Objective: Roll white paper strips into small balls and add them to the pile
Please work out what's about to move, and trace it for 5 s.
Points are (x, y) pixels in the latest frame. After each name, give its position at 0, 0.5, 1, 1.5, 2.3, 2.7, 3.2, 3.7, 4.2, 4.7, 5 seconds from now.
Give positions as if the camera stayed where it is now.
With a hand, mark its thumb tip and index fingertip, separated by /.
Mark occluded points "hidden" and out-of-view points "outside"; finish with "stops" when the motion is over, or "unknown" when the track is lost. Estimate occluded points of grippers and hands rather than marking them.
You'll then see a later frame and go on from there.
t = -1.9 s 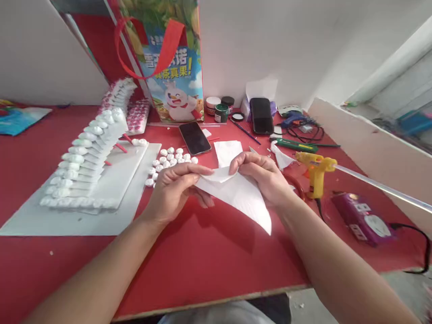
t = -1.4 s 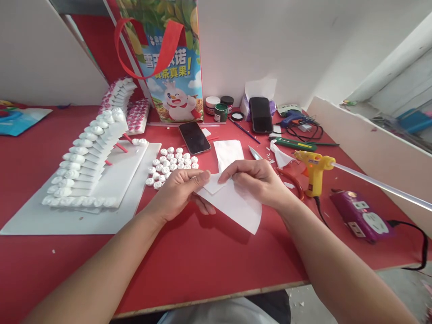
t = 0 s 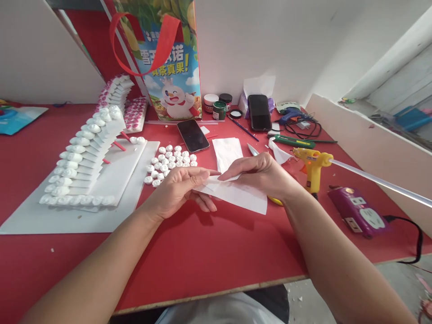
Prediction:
white tissue paper strip: (234, 191) (232, 185) (225, 187) (219, 184) (212, 190) (233, 205) (246, 207) (249, 206) (209, 183) (213, 190) (255, 212)
left hand: (212, 172)/(221, 176) (208, 178)/(210, 182) (213, 173)/(213, 178) (209, 177)/(208, 177) (214, 187)/(209, 187) (211, 183)/(210, 187) (216, 186)/(212, 186) (208, 181)/(218, 183) (209, 174)/(208, 193) (216, 190)/(203, 202) (213, 189)/(207, 198)
right hand: (232, 180)/(221, 180) (262, 144)/(255, 145) (226, 179)/(220, 181) (231, 175)/(216, 175) (211, 188)/(217, 201) (207, 185)/(215, 194) (209, 187)/(222, 194) (216, 179)/(229, 185) (217, 184)/(220, 192) (219, 190)/(229, 200) (220, 185)/(223, 193)

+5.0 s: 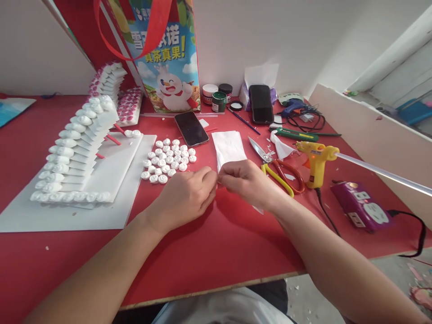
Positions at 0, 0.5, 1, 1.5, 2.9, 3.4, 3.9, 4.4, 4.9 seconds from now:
white tissue paper strip: (257, 209) (207, 178) (251, 213) (240, 201) (240, 210) (242, 202) (242, 195) (226, 200) (226, 200)
left hand: (213, 185)/(207, 194) (210, 172)/(206, 189) (213, 176)/(204, 189) (205, 172)/(208, 183) (207, 174)/(214, 171) (207, 170)/(212, 181) (207, 171)/(215, 177) (204, 173)/(215, 161) (208, 175)/(221, 161)
right hand: (221, 180)/(223, 189) (220, 178)/(220, 186) (221, 175)/(227, 189) (213, 166)/(218, 183) (217, 171)/(226, 187) (211, 165)/(221, 174) (213, 168)/(222, 172) (216, 169)/(219, 177) (216, 167)/(219, 176)

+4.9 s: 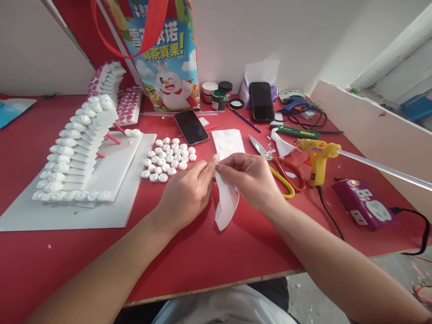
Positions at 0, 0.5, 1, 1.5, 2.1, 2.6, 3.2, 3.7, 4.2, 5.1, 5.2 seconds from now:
white tissue paper strip: (226, 198) (230, 196) (237, 193) (232, 188) (230, 191) (224, 192) (228, 189) (239, 190) (231, 191) (227, 191) (232, 184)
left hand: (208, 173)/(221, 159) (211, 166)/(227, 160) (211, 164)/(216, 164) (205, 161)/(210, 157) (211, 166)/(215, 163) (210, 167)/(223, 163) (209, 163)/(218, 164) (209, 164)/(217, 165) (212, 166)/(218, 164) (207, 161)/(221, 160) (206, 159)/(218, 159)
right hand: (216, 165)/(219, 174) (212, 163)/(215, 170) (210, 162)/(220, 169) (222, 151)/(218, 166) (211, 166)/(220, 170) (210, 163)/(218, 171) (222, 150)/(220, 167) (217, 155)/(215, 173) (217, 164)/(222, 178) (217, 154)/(217, 174) (233, 134)/(215, 166)

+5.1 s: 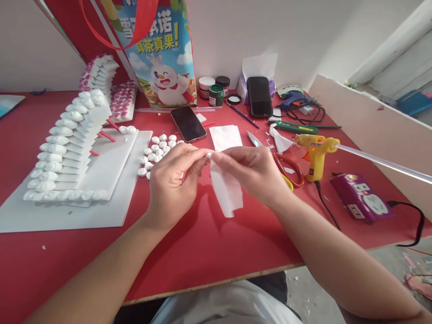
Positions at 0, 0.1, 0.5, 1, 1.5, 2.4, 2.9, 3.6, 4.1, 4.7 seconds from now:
white tissue paper strip: (225, 187) (231, 180) (230, 183) (221, 168) (226, 182) (226, 181) (211, 156) (216, 158) (230, 175) (218, 163)
left hand: (205, 158)/(219, 156) (204, 155)/(216, 154) (205, 158)/(217, 154) (205, 158)/(214, 155) (210, 164)/(223, 153) (207, 158)/(217, 154) (208, 160)/(214, 156) (213, 162)/(223, 155) (210, 158)/(218, 158) (210, 160)/(216, 155)
right hand: (215, 150)/(216, 170) (231, 129)/(214, 162) (216, 154)/(213, 165) (205, 157)/(213, 165) (210, 158)/(216, 168) (220, 138)/(210, 166) (213, 158)/(213, 173) (219, 159)/(218, 173) (225, 142)/(213, 161) (206, 161)/(215, 163)

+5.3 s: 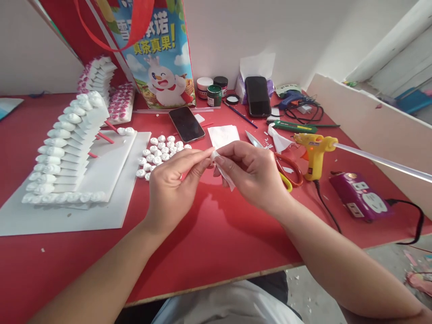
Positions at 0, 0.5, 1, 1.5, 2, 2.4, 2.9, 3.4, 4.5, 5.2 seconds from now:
white tissue paper strip: (221, 168) (223, 175) (223, 174) (220, 173) (223, 172) (226, 170) (227, 168) (213, 158) (215, 164) (219, 168)
left hand: (211, 163)/(220, 152) (208, 161)/(215, 157) (207, 158)/(207, 154) (208, 161)/(214, 152) (213, 165)/(219, 152) (210, 162)/(219, 153) (210, 163)/(215, 155) (206, 158)/(210, 150) (214, 165)/(222, 157) (212, 165)/(222, 154)
right hand: (214, 157)/(215, 166) (208, 155)/(215, 164) (208, 160)/(206, 164) (208, 157)/(212, 166) (215, 158)/(214, 165) (216, 149)/(216, 163) (217, 145)/(211, 163) (207, 156)/(218, 169) (215, 161)/(214, 172) (208, 157)/(212, 167)

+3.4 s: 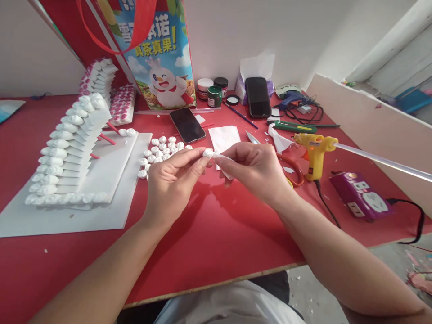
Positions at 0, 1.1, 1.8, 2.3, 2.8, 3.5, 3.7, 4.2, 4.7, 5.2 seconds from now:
white tissue paper strip: (215, 158) (217, 165) (220, 169) (219, 175) (217, 161) (215, 169) (214, 169) (221, 164) (215, 162) (210, 160)
left hand: (208, 159)/(211, 151) (215, 166)/(224, 158) (213, 166)/(223, 155) (213, 165)/(215, 159) (213, 163)/(217, 155) (215, 168)/(208, 168) (218, 170)/(215, 165) (210, 161)/(215, 156) (209, 161)/(215, 156) (211, 161)/(212, 157)
right hand: (208, 157)/(219, 170) (217, 162)/(215, 173) (210, 158)/(214, 168) (208, 164)/(213, 178) (212, 163)/(217, 167) (214, 164)/(213, 175) (213, 165)/(216, 176) (221, 136)/(213, 165) (215, 151)/(216, 169) (213, 162)/(219, 179)

